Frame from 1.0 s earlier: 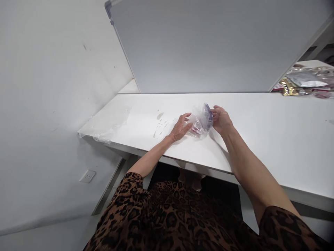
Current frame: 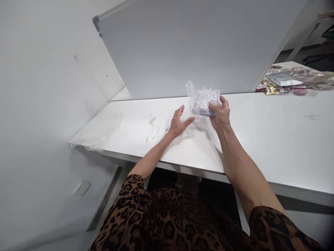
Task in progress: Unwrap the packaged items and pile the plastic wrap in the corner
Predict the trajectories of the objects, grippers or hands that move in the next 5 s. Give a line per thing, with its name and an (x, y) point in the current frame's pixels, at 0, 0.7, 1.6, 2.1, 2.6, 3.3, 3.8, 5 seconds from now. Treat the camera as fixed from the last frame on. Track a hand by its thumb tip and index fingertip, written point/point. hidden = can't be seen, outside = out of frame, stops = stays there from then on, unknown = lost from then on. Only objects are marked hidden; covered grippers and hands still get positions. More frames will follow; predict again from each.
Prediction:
stack of purple sachets: (206, 104) (191, 109) (185, 110) (190, 116) (204, 124) (199, 115) (192, 123) (201, 121)
clear plastic wrap: (199, 98) (184, 102) (178, 117) (180, 127) (191, 125) (192, 112) (189, 128) (196, 122)
left hand: (193, 115)/(184, 105) (178, 107)/(182, 101) (171, 107)/(176, 102) (186, 116)/(188, 107) (189, 121)/(195, 114) (175, 108)/(180, 103) (173, 109)/(177, 104) (178, 109)/(184, 107)
right hand: (208, 102)/(217, 94) (194, 111)/(197, 107) (182, 123)/(184, 112) (186, 117)/(193, 104) (217, 108)/(224, 107) (196, 113)/(201, 111) (195, 112)/(203, 108) (196, 121)/(197, 110)

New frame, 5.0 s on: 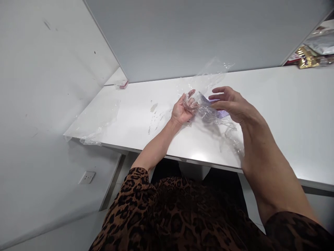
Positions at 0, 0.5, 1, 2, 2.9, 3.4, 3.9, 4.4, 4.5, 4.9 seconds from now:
stack of purple sachets: (215, 107) (213, 110) (221, 106) (252, 103) (237, 105) (250, 104) stops
clear plastic wrap: (209, 108) (206, 110) (207, 109) (184, 108) (108, 115) (105, 120) stops
stack of red and white packets: (188, 117) (188, 117) (188, 117) (188, 117) (188, 117) (188, 117) (198, 113) (207, 100) (204, 102) (196, 100)
clear plastic wrap: hidden hidden hidden (184, 112) (184, 112) (184, 112) (191, 108) (197, 99) (195, 100) (192, 97)
left hand: (185, 92)/(192, 88) (183, 92)/(190, 87) (186, 91)/(193, 87) (153, 89)/(154, 82) (109, 123)/(103, 122) (169, 108)/(164, 112) (191, 103)/(185, 106) (189, 98)/(186, 94) (194, 100)/(197, 98) (194, 97)/(196, 98)
right hand: (209, 106)/(209, 92) (200, 104)/(204, 96) (210, 103)/(214, 91) (219, 103)/(224, 100) (215, 104)/(219, 103) (207, 103)/(203, 102) (202, 97)/(204, 99) (203, 93)/(206, 96) (199, 95)/(202, 99) (202, 91)/(199, 96)

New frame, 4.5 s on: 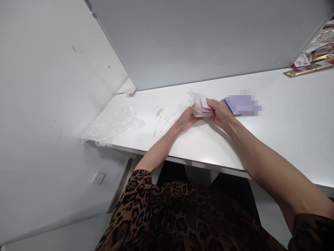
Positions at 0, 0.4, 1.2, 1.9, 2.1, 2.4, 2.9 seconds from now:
stack of red and white packets: (205, 105) (197, 103) (195, 103) (197, 104) (204, 106) (221, 95) (209, 103)
clear plastic wrap: (198, 104) (195, 101) (205, 106) (195, 119) (197, 119) (205, 112) (179, 105)
left hand: (197, 104)/(200, 102) (196, 102)/(199, 102) (185, 99)/(189, 94) (177, 96)/(187, 98) (171, 94)/(183, 96) (191, 102)/(191, 98) (160, 104)/(165, 97)
right hand: (202, 99)/(205, 103) (203, 95)/(202, 100) (239, 81)/(217, 93) (202, 110)/(204, 108) (208, 97)/(211, 101) (223, 85)/(227, 88) (207, 107)/(211, 102)

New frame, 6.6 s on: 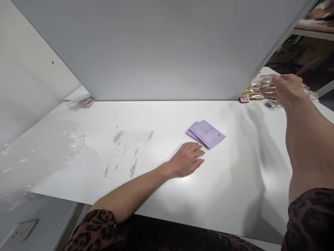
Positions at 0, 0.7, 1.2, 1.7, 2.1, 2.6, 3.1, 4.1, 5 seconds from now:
stack of purple sachets: (207, 134) (209, 135) (271, 124) (253, 90) stops
silver foil pouches: (79, 100) (79, 100) (79, 100) (79, 100) (79, 100) (79, 100) (79, 100) (115, 119) (171, 136)
clear plastic wrap: (76, 101) (76, 101) (76, 101) (76, 101) (76, 101) (76, 101) hidden (117, 116) (173, 136)
wrapped red and white packets: (88, 102) (88, 102) (88, 102) (88, 102) (88, 102) (88, 102) (88, 102) (113, 129) (146, 176)
left hand: (204, 161)/(205, 157) (204, 158)/(206, 155) (202, 159)/(205, 157) (203, 159)/(205, 158) (205, 156)/(209, 153) (125, 110)/(125, 102) (99, 106)/(80, 97) (121, 129)/(117, 127) (170, 141)/(167, 131)

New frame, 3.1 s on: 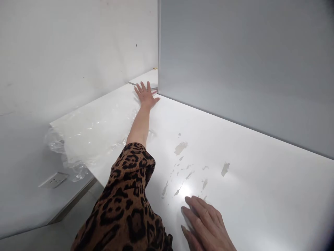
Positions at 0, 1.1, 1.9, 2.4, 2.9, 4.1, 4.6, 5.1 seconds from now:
silver foil pouches: (148, 88) (183, 123) (274, 192) outside (321, 210) (290, 204) (324, 209) (302, 237)
clear plastic wrap: hidden (187, 121) (271, 188) outside (292, 181) (316, 193) outside outside
wrapped red and white packets: (154, 92) (186, 137) outside stops
left hand: (160, 98)/(147, 83) (182, 136)/(175, 131) (273, 201)/(252, 172) (302, 188)/(254, 142) (283, 168)/(287, 172) (261, 167)/(274, 169) (263, 168)/(270, 166) (242, 153)/(289, 177)
right hand: (188, 230)/(180, 210) (189, 226)/(181, 213) (286, 198)/(271, 178) outside outside/(305, 209) outside outside/(294, 193) unknown

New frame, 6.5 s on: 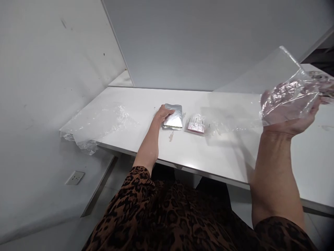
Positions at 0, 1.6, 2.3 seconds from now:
silver foil pouches: (173, 116) (178, 121) (178, 121)
clear plastic wrap: (271, 94) (105, 115) (118, 123)
left hand: (176, 112)/(171, 106) (68, 113)/(38, 114) (108, 119)/(82, 107)
right hand: (320, 91)/(312, 89) (221, 105)/(208, 107) (192, 132)/(195, 117)

